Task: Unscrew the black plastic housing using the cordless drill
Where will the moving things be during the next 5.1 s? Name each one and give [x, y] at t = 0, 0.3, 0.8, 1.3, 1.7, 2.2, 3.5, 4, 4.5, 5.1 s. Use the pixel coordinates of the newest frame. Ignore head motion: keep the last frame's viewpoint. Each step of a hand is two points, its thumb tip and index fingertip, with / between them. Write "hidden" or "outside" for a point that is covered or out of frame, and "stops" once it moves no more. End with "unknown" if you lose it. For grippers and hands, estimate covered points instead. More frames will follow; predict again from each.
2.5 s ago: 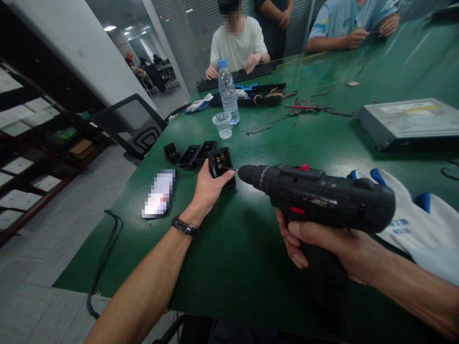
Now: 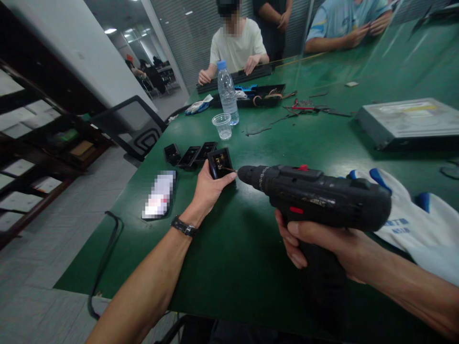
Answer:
left hand: [237, 174]/[224, 161] [237, 173]/[224, 161] [237, 173]/[224, 161] [236, 174]/[224, 162] [236, 173]/[224, 162] [236, 174]/[224, 162] [217, 165]/[223, 157] [206, 155]/[224, 155] stops
right hand: [283, 228]/[286, 238] [285, 226]/[278, 227] [284, 227]/[277, 228] [283, 229]/[280, 232] [284, 228]/[279, 229] [284, 229]/[278, 227] [288, 234]/[281, 230] [287, 232]/[279, 228] [287, 231]/[280, 229] [288, 234]/[283, 231]

